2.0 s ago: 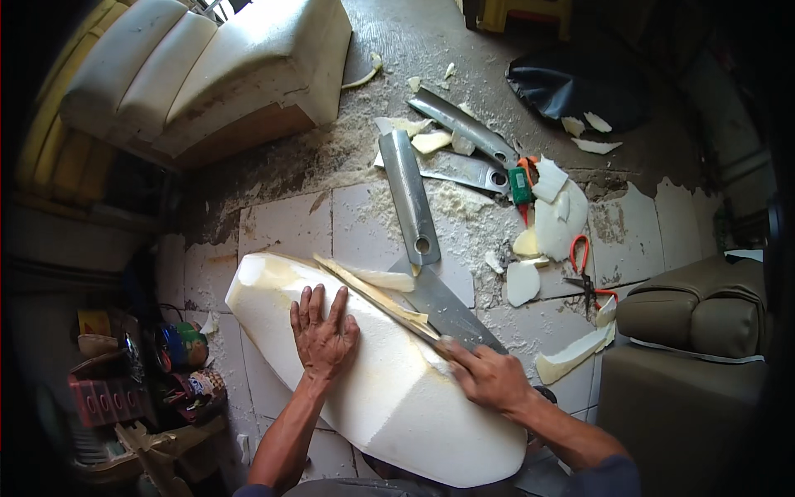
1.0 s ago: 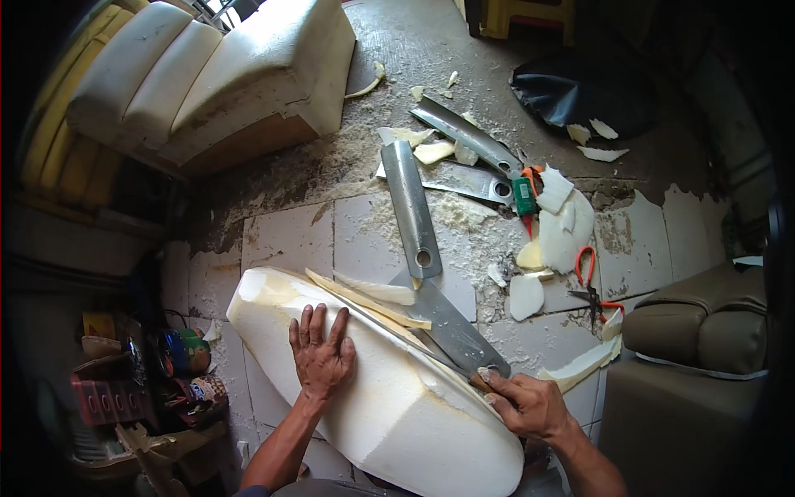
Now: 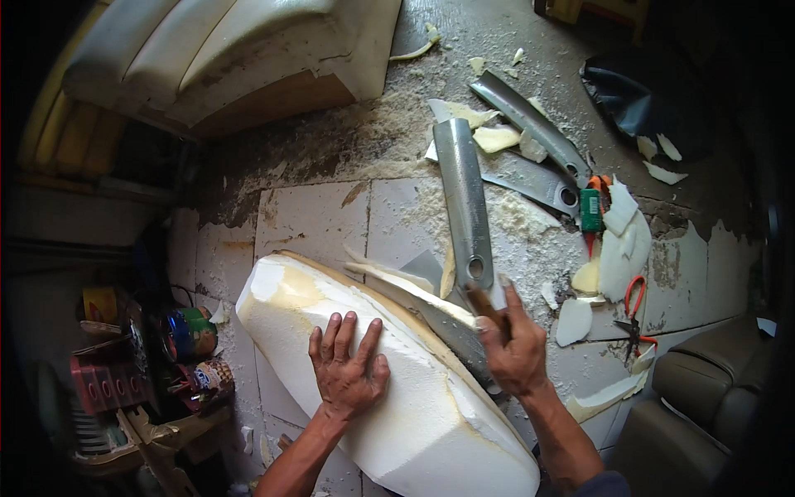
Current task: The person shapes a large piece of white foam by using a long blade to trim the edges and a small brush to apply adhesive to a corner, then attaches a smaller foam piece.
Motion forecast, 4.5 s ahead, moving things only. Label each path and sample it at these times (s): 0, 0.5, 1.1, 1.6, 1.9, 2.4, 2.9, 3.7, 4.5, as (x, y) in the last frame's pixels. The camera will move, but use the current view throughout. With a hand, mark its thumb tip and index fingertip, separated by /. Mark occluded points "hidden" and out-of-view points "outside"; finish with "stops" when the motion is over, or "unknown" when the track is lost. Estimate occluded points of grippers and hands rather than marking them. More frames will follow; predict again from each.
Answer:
large white foam seat: (385, 391) (383, 379) (380, 377) (370, 371) (372, 361) (384, 345) (381, 320) (251, 297) (251, 297)
long blade with wooden handle: (482, 304) (620, 251) stops
flat grey metal plate with hole: (445, 311) (451, 315) (514, 274) stops
left hand: (377, 358)/(375, 325) (363, 314)/(359, 293) (353, 306)/(354, 298) (323, 300)/(318, 276) (303, 380)/(270, 369) (309, 388)/(277, 383) (230, 361)/(255, 336) (402, 410)/(406, 388) outside
right hand: (483, 322)/(498, 283) (487, 359)/(499, 323) (372, 349)/(395, 316) (352, 322)/(370, 288) (360, 323)/(376, 284) (424, 368)/(441, 320) (481, 305)/(514, 278) (390, 406)/(378, 367) (431, 401)/(423, 386)

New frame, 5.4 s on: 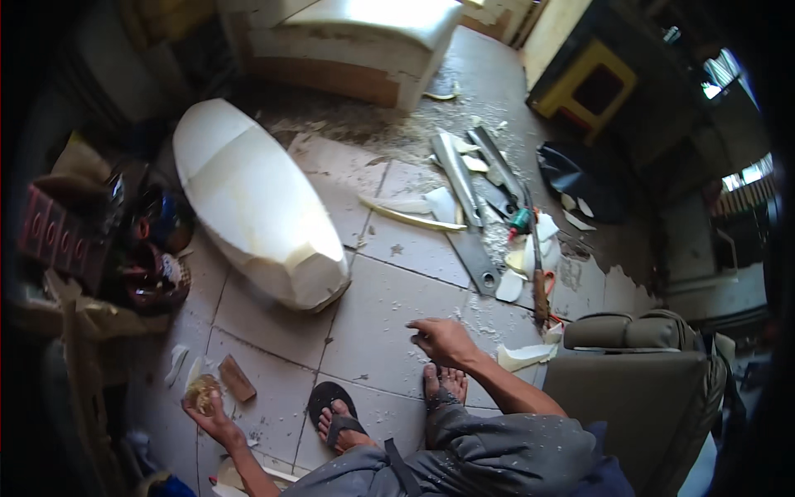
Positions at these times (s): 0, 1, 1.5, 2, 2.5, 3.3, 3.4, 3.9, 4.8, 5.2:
small cup of amber glue: (202, 395) (327, 372) (304, 356) (307, 368) (315, 369) (312, 359) (308, 359) (312, 368) (311, 371) (311, 375)
small foam glue applicator: hidden (509, 278) (428, 311) (356, 349) (332, 362) (357, 382) (352, 355) (343, 281) (341, 268) (349, 290)
left hand: (211, 393)/(191, 389) (335, 384)/(316, 358) (302, 373)/(296, 334) (310, 384)/(293, 339) (319, 387)/(303, 338) (315, 377)/(299, 336) (311, 378)/(294, 337) (313, 387)/(296, 348) (313, 389)/(295, 352) (313, 392)/(294, 355)
right hand: (415, 340)/(411, 326) (519, 286)/(521, 277) (426, 321)/(423, 300) (369, 360)/(364, 343) (353, 378)/(339, 362) (367, 362)/(351, 354) (366, 344)/(349, 337) (351, 278)/(343, 273) (345, 279)/(344, 271) (350, 288)/(349, 282)

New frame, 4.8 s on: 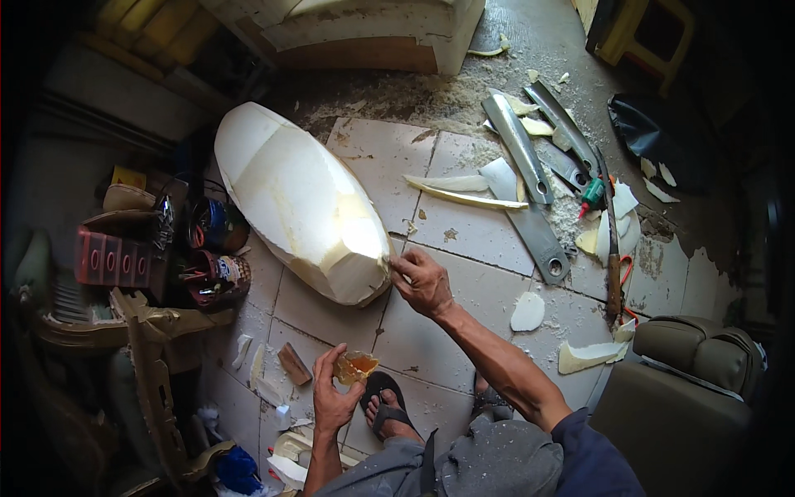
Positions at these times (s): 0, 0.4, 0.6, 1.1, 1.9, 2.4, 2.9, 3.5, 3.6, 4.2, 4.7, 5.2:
small cup of amber glue: (355, 367) (355, 370) (353, 368) (345, 316) (358, 324) (355, 302) (362, 298) (392, 273) (390, 274) (353, 294) (347, 322) (354, 328)
small foam glue applicator: (389, 261) (403, 280) (397, 263) (411, 289) (418, 330) (408, 245) (405, 258) (439, 200) (422, 232) (428, 232) (421, 267) (408, 266)
left hand: (360, 382)/(343, 347) (359, 386)/(342, 350) (358, 384)/(340, 348) (347, 329)/(335, 293) (359, 342)/(353, 301) (360, 322)/(346, 282) (367, 318)/(356, 279) (391, 294)/(383, 253) (390, 294)/(380, 252) (357, 314)/(345, 269) (351, 341)/(340, 299) (360, 352)/(347, 308)
right hand: (394, 272)/(394, 263) (404, 279)/(403, 271) (406, 274)/(404, 268) (421, 295)/(420, 286) (426, 322)/(421, 320) (416, 251)/(410, 245) (419, 255)/(409, 250) (450, 205)/(445, 198) (433, 232)/(429, 223) (429, 247)/(428, 238) (427, 274)/(425, 265) (417, 284)/(414, 276)

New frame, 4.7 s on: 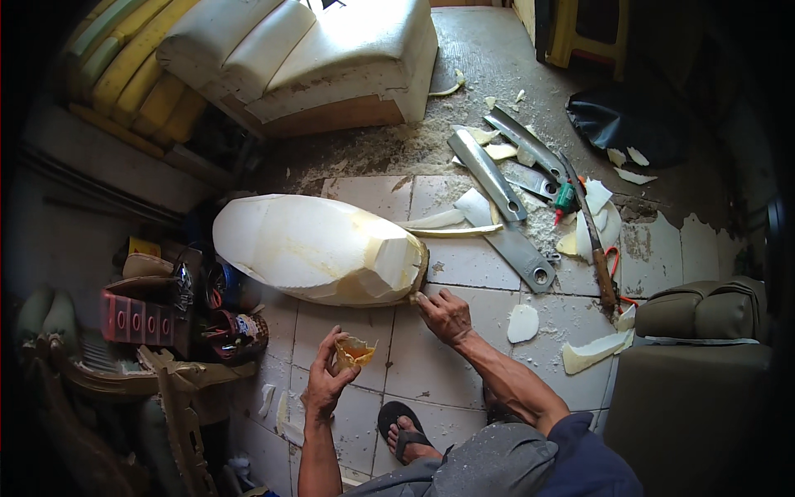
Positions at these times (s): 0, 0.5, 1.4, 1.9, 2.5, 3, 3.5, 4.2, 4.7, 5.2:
small cup of amber glue: (354, 353) (361, 357) (359, 356) (352, 357) (368, 366) (364, 369) (364, 373) stops
small foam glue applicator: (416, 297) (404, 298) (387, 338) (403, 335) (435, 260) (425, 269) (426, 273) (422, 274) (433, 262) (425, 275)
left hand: (359, 369)/(346, 334) (368, 377)/(353, 341) (364, 372)/(352, 336) (364, 372)/(344, 341) (377, 381)/(356, 349) (376, 382)/(355, 351) (375, 385)/(355, 354) (384, 388)/(364, 355) stops
right hand: (422, 303)/(419, 295) (414, 313)/(411, 306) (402, 339)/(396, 330) (417, 328)/(412, 323) (436, 271)/(434, 267) (434, 267)/(431, 267) (432, 270)/(425, 272) (431, 273)/(423, 271) (437, 261)/(432, 261) (428, 284)/(426, 286)

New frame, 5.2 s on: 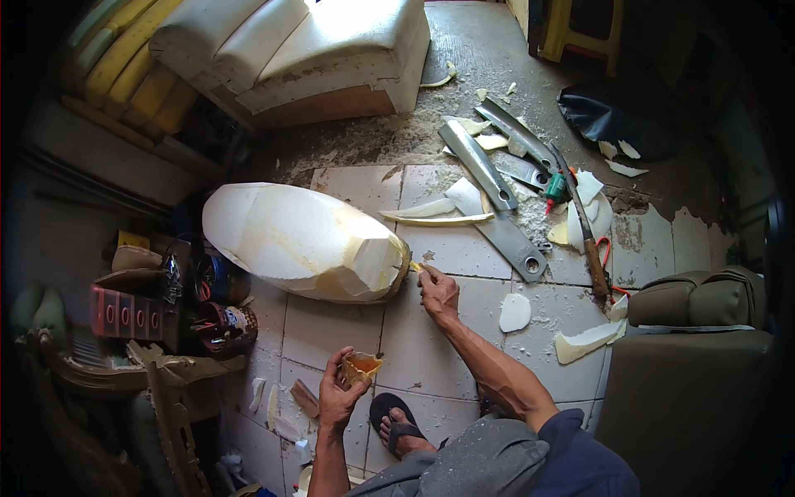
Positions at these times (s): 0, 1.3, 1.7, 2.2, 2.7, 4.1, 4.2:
small cup of amber glue: (360, 367) (352, 365) (346, 365) (338, 373) (327, 369) (325, 394) (326, 394)
small foam glue applicator: (416, 267) (384, 351) (395, 316) (383, 316) (405, 286) (421, 249) (409, 256)
left hand: (374, 384)/(352, 349) (363, 378)/(348, 344) (355, 379)/(337, 348) (352, 384)/(329, 356) (346, 381)/(319, 360) (320, 404)/(290, 402) (317, 393)/(289, 385)
right hand: (419, 276)/(417, 278) (391, 345)/(387, 352) (408, 311)/(400, 316) (397, 310)/(393, 302) (407, 301)/(407, 290) (424, 251)/(425, 249) (414, 251)/(415, 254)

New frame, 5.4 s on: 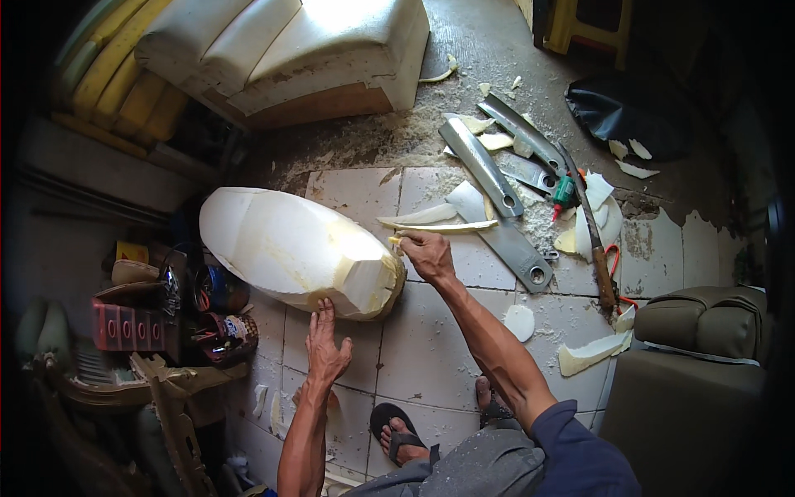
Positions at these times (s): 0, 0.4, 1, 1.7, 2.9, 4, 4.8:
small foam glue applicator: (395, 241) (406, 251) (403, 293) (393, 327) (408, 298) (411, 298) (409, 345)
right hand: (399, 247)/(399, 246) (405, 259)/(403, 258) (411, 292)/(407, 298) (400, 316)/(405, 322) (414, 296)/(410, 301) (418, 302)/(414, 299) (416, 346)/(415, 327)

